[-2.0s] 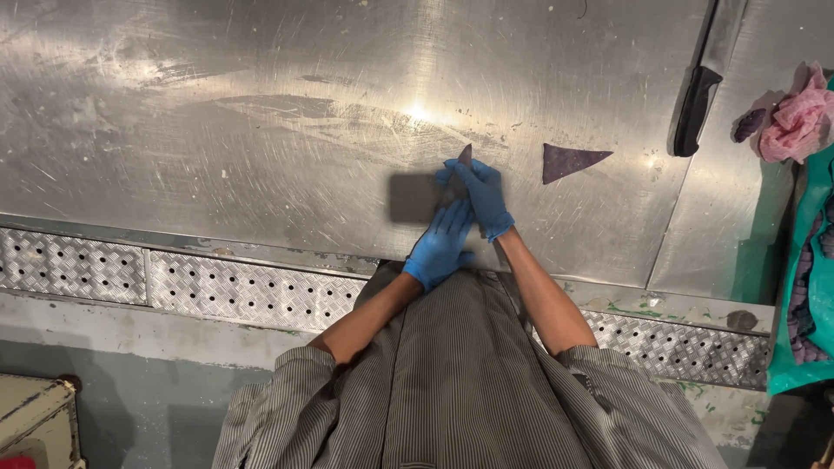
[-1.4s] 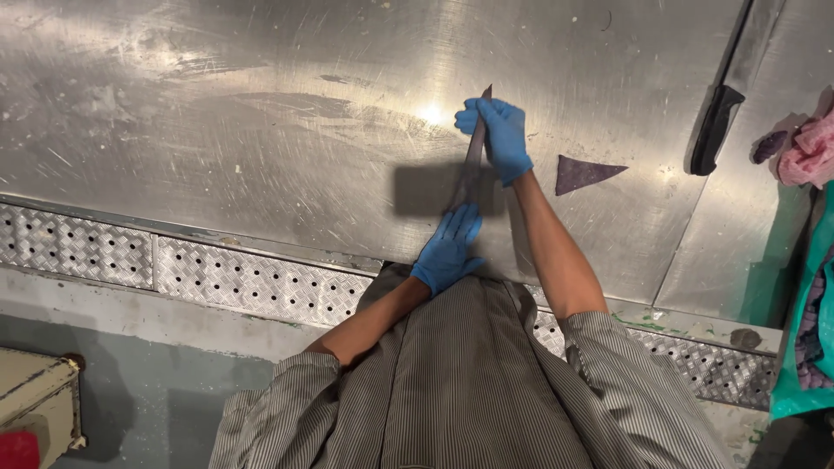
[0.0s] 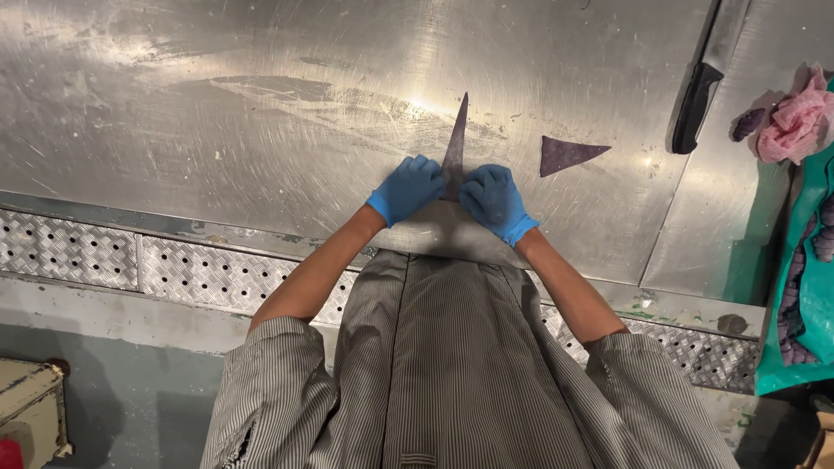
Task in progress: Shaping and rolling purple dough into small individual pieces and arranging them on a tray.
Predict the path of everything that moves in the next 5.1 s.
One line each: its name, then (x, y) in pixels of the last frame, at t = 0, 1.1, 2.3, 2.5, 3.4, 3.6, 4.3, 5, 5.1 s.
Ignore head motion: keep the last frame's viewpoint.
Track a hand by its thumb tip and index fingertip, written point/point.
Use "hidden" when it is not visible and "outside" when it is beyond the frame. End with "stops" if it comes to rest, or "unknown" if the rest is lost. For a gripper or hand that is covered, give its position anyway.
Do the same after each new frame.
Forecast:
purple dough piece: (453, 164) (452, 162) (454, 161) (456, 159) (455, 154) (455, 154) (452, 150) (468, 148) (471, 152)
left hand: (440, 189)/(434, 184) (436, 201)/(438, 185) (447, 181)/(443, 169) (444, 189)/(444, 179) (449, 185)/(451, 170) (449, 185)/(449, 165) (451, 178)/(455, 157) (452, 151)/(465, 148) (456, 154)/(473, 151)
right hand: (463, 198)/(465, 192) (458, 204)/(461, 186) (458, 190)/(460, 182) (458, 191)/(461, 179) (456, 187)/(454, 169) (456, 187)/(456, 166) (457, 180)/(458, 157) (474, 164)/(480, 122) (478, 165)/(482, 122)

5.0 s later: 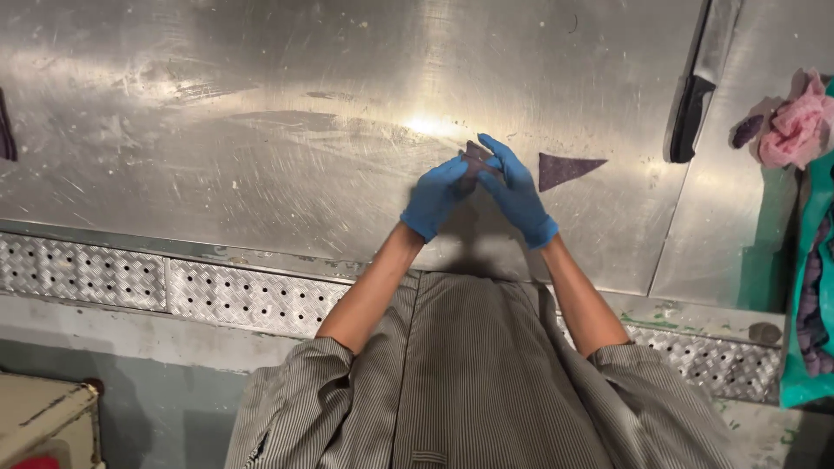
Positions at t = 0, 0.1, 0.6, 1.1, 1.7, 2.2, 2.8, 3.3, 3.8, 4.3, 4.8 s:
purple dough piece: (473, 163) (477, 166) (492, 175) (507, 177) (523, 188) (547, 193) (619, 214) (720, 265) (769, 280) (792, 268) (792, 268)
purple dough piece: (563, 168) (563, 168) (563, 168) (563, 168) (563, 168) (563, 168) (563, 168) (563, 168) (548, 145) (548, 167) (447, 176)
left hand: (458, 166)/(471, 162) (462, 168)/(478, 165) (483, 198)/(492, 177) (495, 195)/(502, 167) (513, 198)/(522, 171) (503, 192)/(533, 177) (574, 212)/(591, 192) (605, 202)/(597, 175) (458, 145)/(467, 115) (480, 164)/(479, 159) (442, 199)/(445, 191)
right hand: (479, 177)/(484, 137) (483, 178)/(485, 137) (497, 193)/(507, 140) (514, 193)/(532, 140) (534, 194)/(555, 142) (551, 196)/(576, 147) (601, 219)/(619, 176) (683, 262)/(689, 254) (729, 276)/(754, 275) (621, 229)/(607, 219) (460, 162)/(446, 162)

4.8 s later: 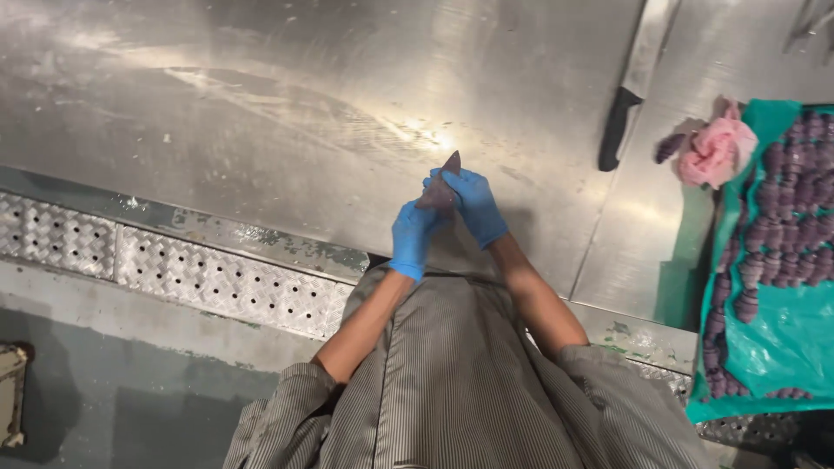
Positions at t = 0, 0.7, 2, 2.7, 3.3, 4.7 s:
purple dough piece: (440, 189) (437, 174) (436, 161) (431, 175) stops
left hand: (428, 208)/(432, 201) (452, 248)/(450, 204) (433, 245)/(436, 207) (408, 207)/(407, 204) (423, 195)/(421, 182) (424, 196)/(420, 187)
right hand: (450, 175)/(436, 173) (440, 167)/(432, 165) (467, 152)/(472, 134) (446, 213)/(444, 207) (441, 202)/(445, 195) (433, 200)/(442, 189)

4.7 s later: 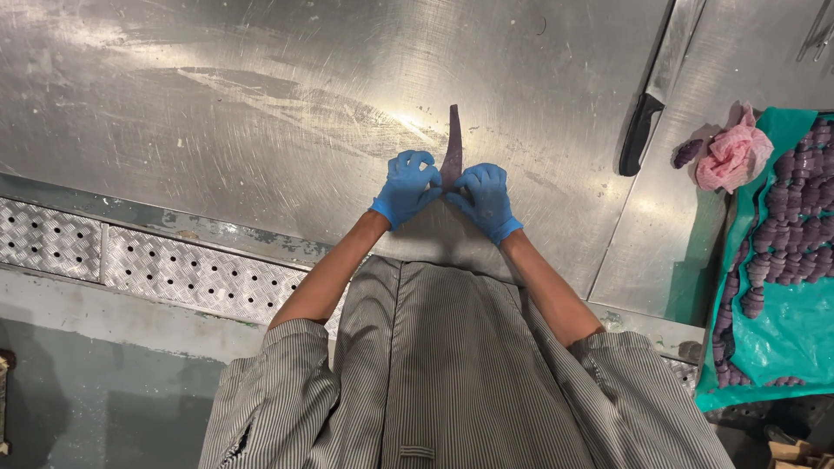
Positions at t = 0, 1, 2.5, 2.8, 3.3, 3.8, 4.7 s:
purple dough piece: (451, 167) (448, 165) (446, 154) (446, 154) (446, 145) (459, 160) (512, 206)
left hand: (440, 192)/(437, 183) (439, 185)/(440, 167) (443, 183)/(445, 161) (444, 182)/(446, 163) (447, 178)/(452, 155) (447, 153)/(459, 158) (502, 214)/(511, 194)
right hand: (450, 196)/(460, 185) (451, 200)/(450, 189) (447, 185)/(447, 170) (444, 183)/(445, 167) (448, 178)/(448, 162) (466, 168)/(478, 122) (531, 215)/(539, 159)

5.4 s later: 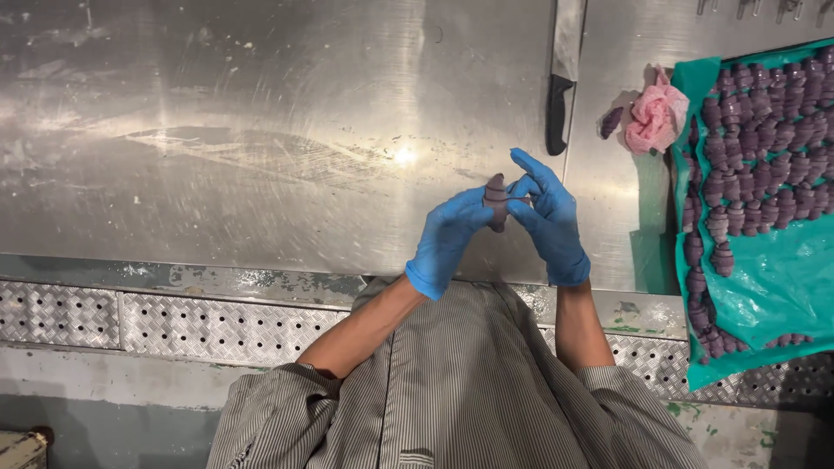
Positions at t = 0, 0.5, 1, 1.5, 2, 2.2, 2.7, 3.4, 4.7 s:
purple dough piece: (495, 202) (509, 201) (531, 207) (556, 206) (603, 234) (617, 241) (742, 253) hidden hidden
left hand: (464, 207)/(490, 189) (508, 218)/(516, 193) (522, 219)/(525, 190) (540, 219)/(551, 200) (606, 229)/(615, 210) (613, 235)/(614, 206) (576, 213)/(576, 193) (354, 192)/(321, 164) (349, 175)/(321, 147)
right hand: (508, 205)/(518, 154) (520, 211)/(534, 158) (546, 206)/(561, 160) (573, 209)/(588, 170) (615, 238)/(611, 215) (637, 244)/(608, 231) (735, 251)/(746, 260) (694, 206)/(710, 202) (353, 182)/(354, 167)

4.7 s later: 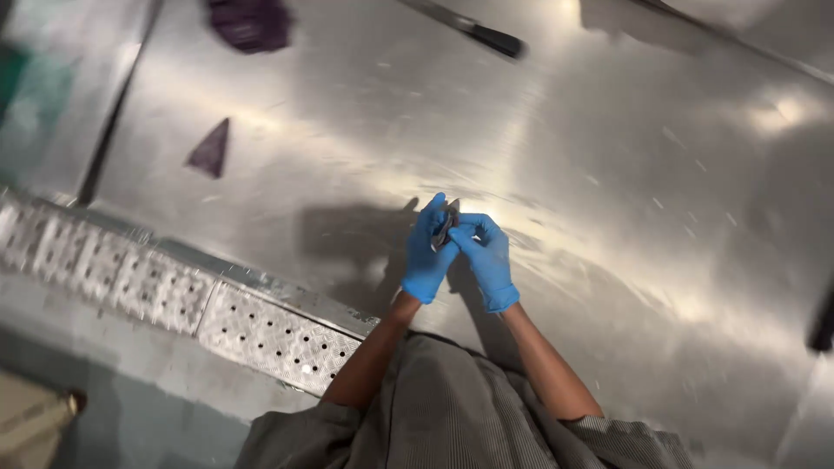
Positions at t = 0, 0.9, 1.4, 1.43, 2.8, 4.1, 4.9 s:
purple dough piece: (440, 227) (559, 292) (548, 294) (545, 294) (555, 259) (536, 273) (537, 271)
purple dough piece: (450, 220) (694, 310) stops
left hand: (454, 226)/(438, 196) (541, 283)/(548, 273) (528, 305)/(525, 290) (524, 306)/(521, 292) (550, 359)/(550, 311) (513, 299)/(507, 293) (506, 307)/(516, 292)
right hand: (454, 232)/(459, 219) (722, 319)/(746, 320) (566, 277)/(548, 270) (562, 277)/(544, 271) (591, 160)/(576, 161) (541, 313)/(544, 306) (537, 318)/(542, 302)

